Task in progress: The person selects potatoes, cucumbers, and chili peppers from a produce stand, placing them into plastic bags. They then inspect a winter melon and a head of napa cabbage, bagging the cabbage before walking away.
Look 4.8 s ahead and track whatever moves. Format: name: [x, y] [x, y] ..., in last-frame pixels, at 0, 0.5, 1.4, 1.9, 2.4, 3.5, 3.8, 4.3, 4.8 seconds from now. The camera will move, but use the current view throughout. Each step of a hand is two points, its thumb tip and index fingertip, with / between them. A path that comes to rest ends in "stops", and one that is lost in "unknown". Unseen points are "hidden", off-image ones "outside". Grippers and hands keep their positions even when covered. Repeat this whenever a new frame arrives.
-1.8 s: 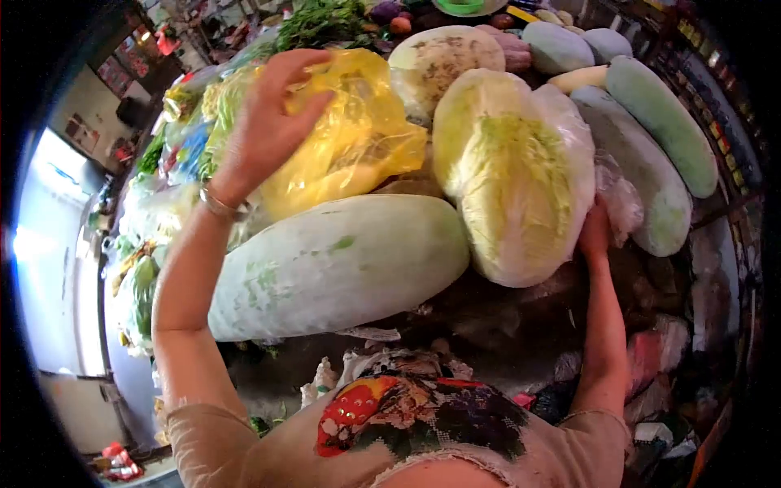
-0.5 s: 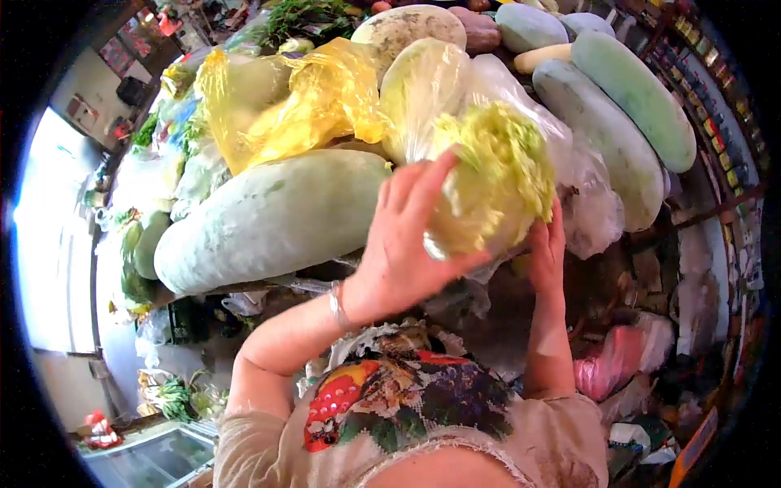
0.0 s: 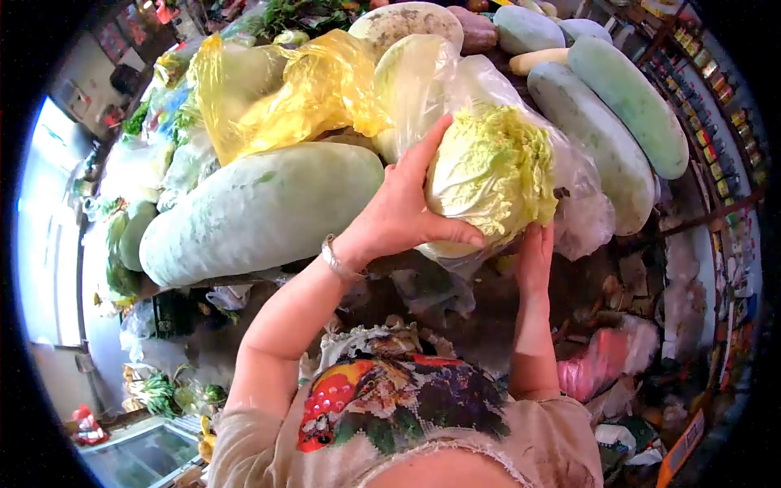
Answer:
large napa cabbage: [488, 177] [473, 190] [485, 217] [480, 233] [473, 246] [276, 135] [275, 126] [290, 123] [293, 123]
small napa cabbage: [494, 95] [494, 95] [494, 95] [494, 95] [494, 95] [360, 62] [333, 59] [359, 57] [391, 58]
clear plastic bag: [476, 91] [458, 92] [449, 109] [445, 112] [453, 118] [439, 164] [427, 88] [429, 118] [443, 62]
left hand: [476, 246]/[443, 126] [446, 262]/[415, 149] [450, 259]/[446, 190] [448, 269]/[452, 217] [436, 269]/[411, 204] [219, 175]/[229, 149] [221, 147]/[232, 129] [246, 164]/[252, 141] [258, 154]/[260, 130]
right hand: [535, 218]/[538, 193] [469, 261]/[495, 201] [603, 212]/[596, 143] [528, 161]/[524, 146] [508, 217]/[485, 169] [303, 114]/[278, 66] [391, 168]/[380, 147] [398, 34]/outside outside

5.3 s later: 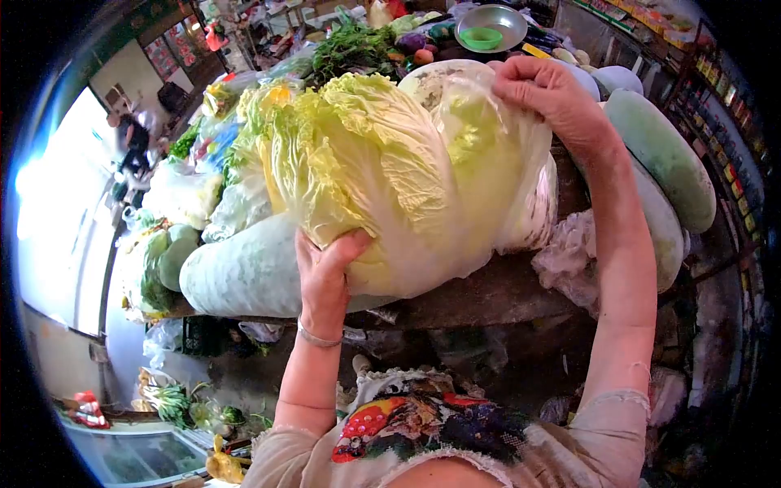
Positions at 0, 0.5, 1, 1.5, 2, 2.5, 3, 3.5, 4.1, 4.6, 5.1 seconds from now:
large napa cabbage: [364, 181] [373, 184] [378, 189] [384, 201] [389, 203] [393, 210] [383, 209] [366, 193] [332, 200] [236, 240] [214, 310]
small napa cabbage: [486, 159] [495, 164] [513, 178] [519, 189] [524, 195] [526, 199] [527, 197] [520, 189] stops
clear plastic bag: [512, 152] [516, 152] [539, 173] [551, 185] [551, 182] [552, 188] [554, 227] [522, 230] [465, 219] stops
left hand: [356, 238]/[345, 194] [369, 253]/[351, 205] [383, 264]/[364, 220] [389, 278]/[362, 224] [390, 283]/[365, 232] [391, 294]/[367, 243] [375, 285]/[360, 245] [322, 249]/[325, 222] [279, 271]/[294, 231] [209, 302]/[227, 253] [217, 346]/[218, 305]
right hand: [497, 87]/[490, 90] [501, 71]/[479, 62] [531, 120]/[528, 122] [537, 128]/[527, 131] [534, 126]/[520, 139] [542, 141]/[528, 149] [583, 188]/[560, 142] [541, 242]/[550, 168] [419, 314]/[425, 192] [351, 327]/[308, 212] [340, 361]/[317, 286]

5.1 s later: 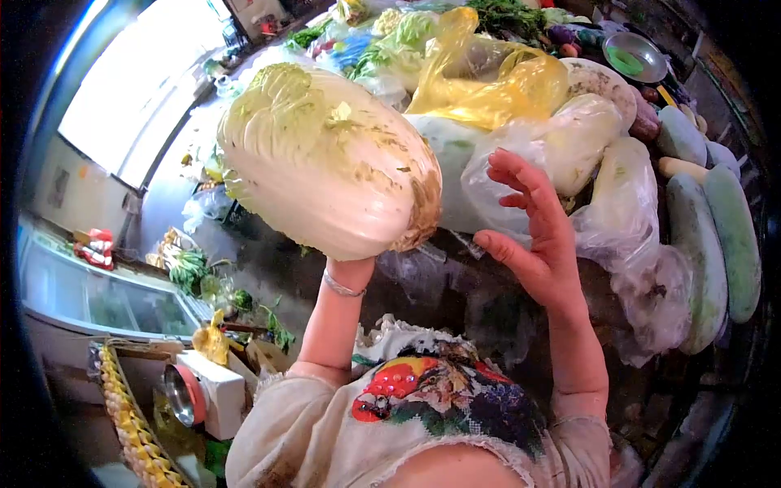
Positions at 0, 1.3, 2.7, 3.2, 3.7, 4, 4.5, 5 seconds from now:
large napa cabbage: [330, 161] [226, 256] [211, 290] [221, 302] [222, 310] [201, 332] [182, 361] [167, 357]
left hand: [314, 196]/[333, 159] [219, 277]/[235, 246] [220, 304]/[226, 281] [229, 304]/[240, 284] [259, 304]/[255, 293] [234, 319]/[218, 312] [179, 370]/[178, 360] [168, 357]/[170, 350]
right hand: [478, 243]/[502, 160] [249, 301]/[242, 283] [248, 302]/[245, 298] [230, 292]/[222, 279] [275, 304]/[271, 300] [331, 283]/[333, 282] [299, 281]/[303, 287] [245, 252]/[251, 259]

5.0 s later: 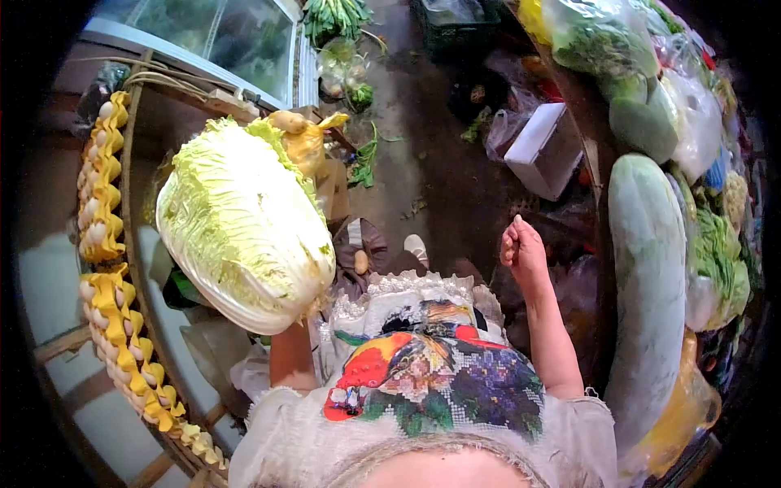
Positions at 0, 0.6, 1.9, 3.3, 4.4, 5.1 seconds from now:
large napa cabbage: [246, 226] [250, 237] [260, 244] [639, 106] [691, 131] [715, 168]
left hand: [251, 237]/[258, 207] [265, 208]/[273, 186] [292, 185]/[307, 168] [399, 69]/[401, 56] outside outside
right hand: [519, 216]/[516, 236] [500, 17]/[488, 23] [425, 143]/[421, 105] [695, 104]/[666, 74] unknown

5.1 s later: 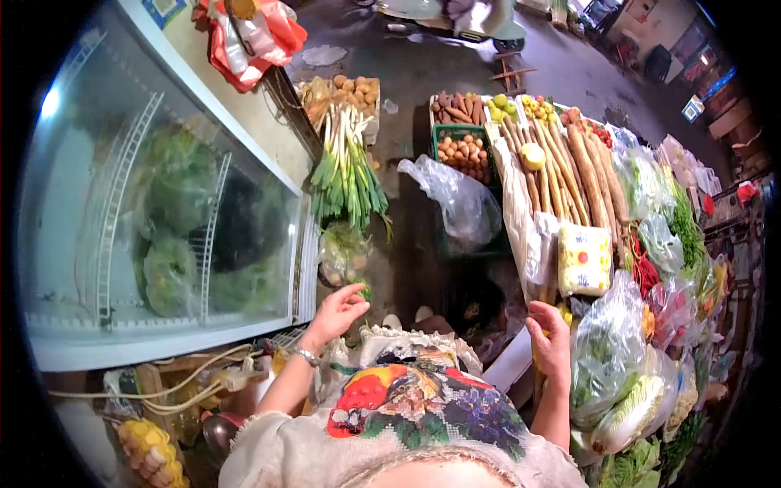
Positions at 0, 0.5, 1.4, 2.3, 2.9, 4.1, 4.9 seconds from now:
left hand: [366, 306]/[364, 288] [385, 218]/[381, 205] [358, 106]/[354, 108] [360, 73]/[354, 78] [353, 64]/[352, 67] outside outside
right hand: [530, 321]/[534, 305] [531, 216]/[530, 204] [468, 97]/[468, 94] [479, 82]/[480, 83] [459, 61]/[461, 63] [495, 41]/[494, 42] [553, 23]/[553, 25]

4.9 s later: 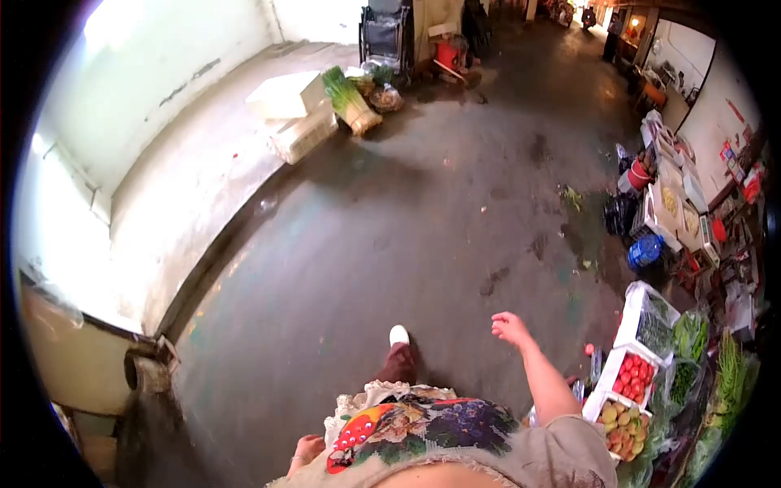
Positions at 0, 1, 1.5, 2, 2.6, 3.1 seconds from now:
left hand: [323, 437]/[322, 436] [397, 178]/[394, 182] [426, 83]/[423, 87] [433, 83]/[430, 87] [430, 36]/[426, 39] [445, 52]/[444, 55]
right hand: [494, 328]/[492, 324] [527, 152]/[526, 153] [526, 146]/[525, 148] [523, 88]/[523, 89] [488, 57]/[488, 59] [464, 39]/[466, 43]

